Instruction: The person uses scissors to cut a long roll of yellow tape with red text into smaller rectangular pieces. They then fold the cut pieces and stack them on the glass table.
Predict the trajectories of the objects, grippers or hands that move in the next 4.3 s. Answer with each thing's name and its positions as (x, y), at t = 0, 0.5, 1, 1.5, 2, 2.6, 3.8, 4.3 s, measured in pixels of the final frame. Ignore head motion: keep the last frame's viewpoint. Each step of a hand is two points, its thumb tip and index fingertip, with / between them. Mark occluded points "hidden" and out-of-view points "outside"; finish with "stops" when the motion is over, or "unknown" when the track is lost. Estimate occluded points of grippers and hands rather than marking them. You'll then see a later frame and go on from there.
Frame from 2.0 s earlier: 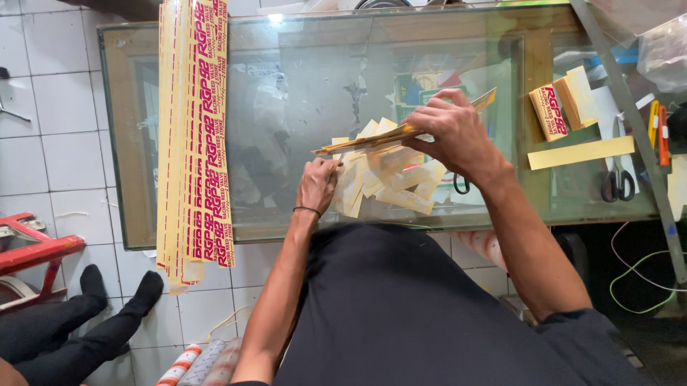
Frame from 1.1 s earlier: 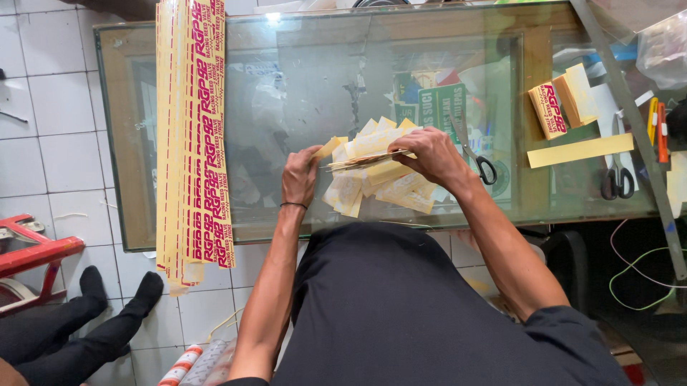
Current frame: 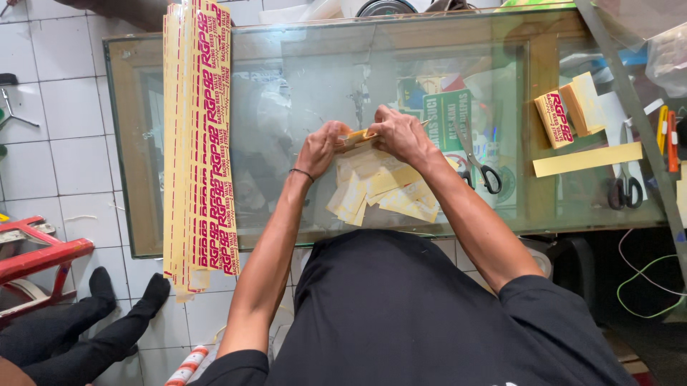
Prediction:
stack of cut yellow tape pieces: (357, 136) (349, 128) (352, 121) (363, 117) (369, 118) (362, 118) (376, 118) (375, 120)
left hand: (339, 124)/(350, 130) (334, 151)/(310, 109) (345, 142)/(343, 130) (344, 143)/(347, 126) (340, 148)/(341, 121) (346, 143)/(343, 121) (346, 145)/(349, 123) (350, 147)/(351, 124)
right hand: (376, 148)/(374, 138) (367, 132)/(366, 121) (356, 142)/(354, 117) (374, 95)/(374, 86) (379, 133)/(385, 125) (370, 118)/(371, 114) (391, 128)/(388, 125) (397, 128)/(429, 82)

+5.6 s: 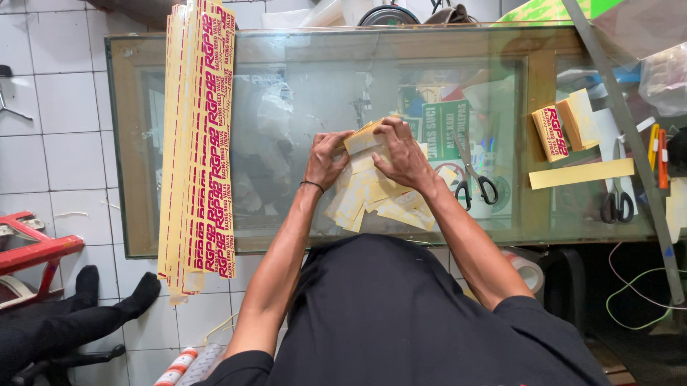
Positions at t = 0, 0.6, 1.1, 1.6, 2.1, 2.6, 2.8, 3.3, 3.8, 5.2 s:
stack of cut yellow tape pieces: (365, 137) (362, 135) (348, 132) (345, 135) (341, 138) (337, 142) (330, 130) (318, 128) stops
bunch of cut yellow tape pieces: (378, 195) (378, 195) (378, 195) (378, 195) (378, 195) (378, 195) (378, 195) (381, 175) (401, 170) (385, 183)
left hand: (347, 153)/(352, 133) (352, 154)/(353, 128) (340, 148)/(329, 113) (335, 147)/(335, 121) (340, 149)/(333, 129) (330, 147)/(320, 136) (314, 135)/(303, 131) (319, 146)/(304, 133) (371, 153)/(374, 139) (361, 191)/(351, 182)
right hand: (376, 155)/(375, 134) (369, 147)/(382, 103) (367, 141)/(356, 116) (365, 131)/(354, 125) (357, 144)/(350, 120) (341, 154)/(339, 131) (343, 145)/(347, 104) (398, 193)/(395, 176) (415, 165)/(413, 157) (401, 185)/(391, 164)

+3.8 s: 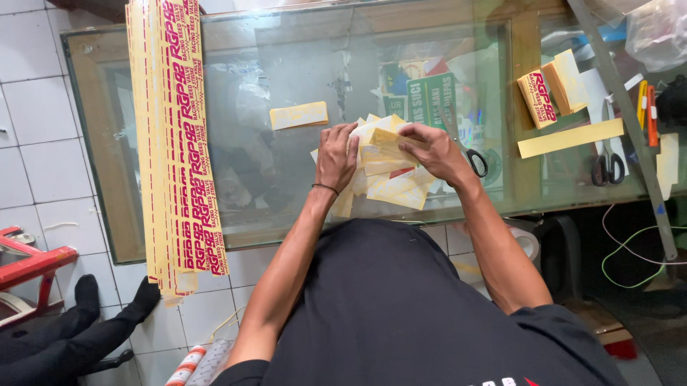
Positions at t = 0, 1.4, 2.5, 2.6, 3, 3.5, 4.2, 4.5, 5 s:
bunch of cut yellow tape pieces: (381, 152) (367, 165) (365, 179) (366, 180) (367, 182) (348, 168) (351, 173) (359, 168) (367, 160)
left hand: (355, 137)/(356, 122) (348, 177)/(337, 169) (344, 199)/(340, 173) (348, 201)/(338, 171) (349, 201)/(336, 180) (335, 184)/(315, 161) (342, 182)/(333, 160) (348, 172)/(347, 164) (350, 165)/(349, 160)
right hand: (400, 145)/(397, 137) (388, 167)/(376, 146) (386, 185)/(334, 159) (385, 182)/(341, 162) (383, 177)/(353, 157) (378, 154)/(370, 154) (380, 169)/(370, 154) (375, 159)/(379, 158) (392, 143)/(387, 138)

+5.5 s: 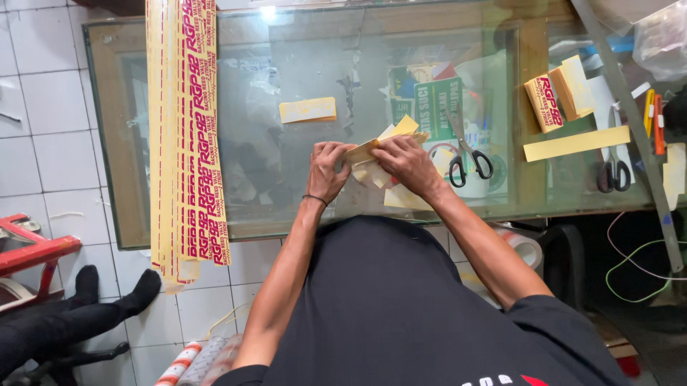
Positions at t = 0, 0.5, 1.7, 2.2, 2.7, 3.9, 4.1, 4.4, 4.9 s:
bunch of cut yellow tape pieces: (367, 151) (375, 149) (365, 152) (358, 155) (307, 177) (337, 169) (328, 167) (326, 182) (325, 185)
left hand: (347, 163)/(354, 148) (352, 165)/(362, 147) (362, 165)/(356, 135) (362, 164)/(335, 130) (306, 155)/(318, 160) (337, 157)/(348, 153) (340, 157)/(344, 154) (338, 162)/(338, 168) (332, 166)/(334, 175)
right hand: (376, 157)/(372, 153) (389, 174)/(395, 130) (379, 160)/(367, 144) (371, 164)/(365, 154) (392, 183)/(367, 142) (342, 169)/(338, 143) (337, 189)/(342, 149) (419, 173)/(443, 142) (390, 183)/(398, 148)

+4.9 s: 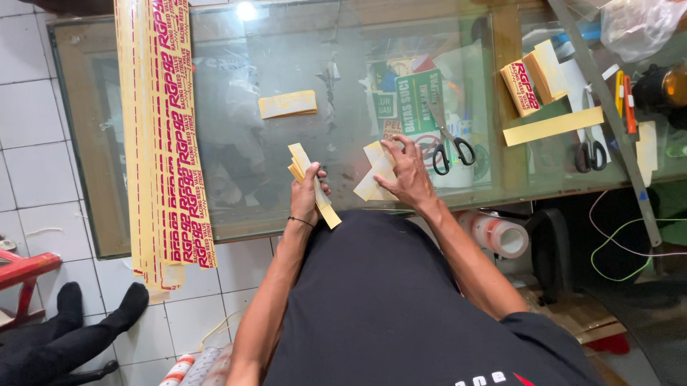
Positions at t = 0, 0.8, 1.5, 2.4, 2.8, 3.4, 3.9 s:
bunch of cut yellow tape pieces: (311, 182) (309, 185) (310, 192) (330, 212) (322, 182) (328, 151) (321, 149)
left hand: (317, 162)/(321, 171) (316, 166)/(317, 170) (301, 171)/(316, 173) (346, 190)/(347, 194) (333, 201)/(336, 193) (318, 160)/(316, 137) (312, 160)/(310, 148)
right hand: (376, 177)/(383, 141) (390, 190)/(387, 180) (396, 196)/(389, 175) (320, 186)/(307, 176) (331, 192)/(307, 172) (342, 171)/(346, 129) (333, 154)/(328, 142)

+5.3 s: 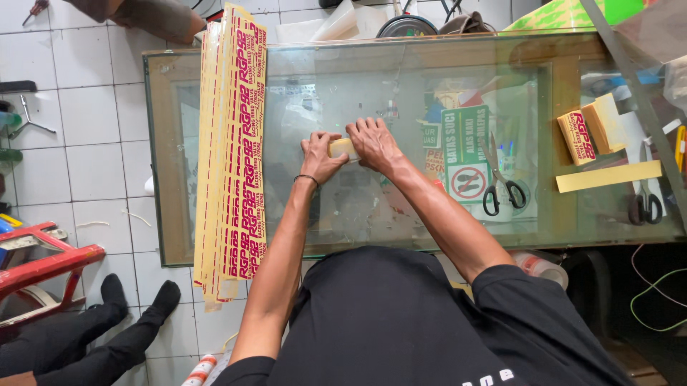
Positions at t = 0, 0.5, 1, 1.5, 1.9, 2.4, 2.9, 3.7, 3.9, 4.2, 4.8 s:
stack of cut yellow tape pieces: (342, 148) (368, 177) (383, 187) (385, 187) (387, 190) (387, 195) (390, 198) (399, 182) (406, 175) (466, 131) (578, 52)
left hand: (348, 158)/(340, 139) (369, 192)/(367, 172) (381, 199)/(379, 180) (384, 199)/(387, 179) (384, 207)/(383, 186) (373, 208)/(378, 188) (375, 211)/(383, 190) (395, 185)/(390, 176) (405, 178)/(398, 169) (456, 150)/(429, 132) (377, 159)/(373, 165)
right hand: (365, 163)/(354, 132) (382, 193)/(378, 171) (396, 197)/(383, 172) (387, 202)/(385, 177) (384, 214)/(369, 184) (402, 204)/(395, 183) (405, 208)/(400, 188) (409, 196)/(411, 173) (406, 191)/(415, 168) (459, 150)/(468, 137) (567, 73)/(596, 57)

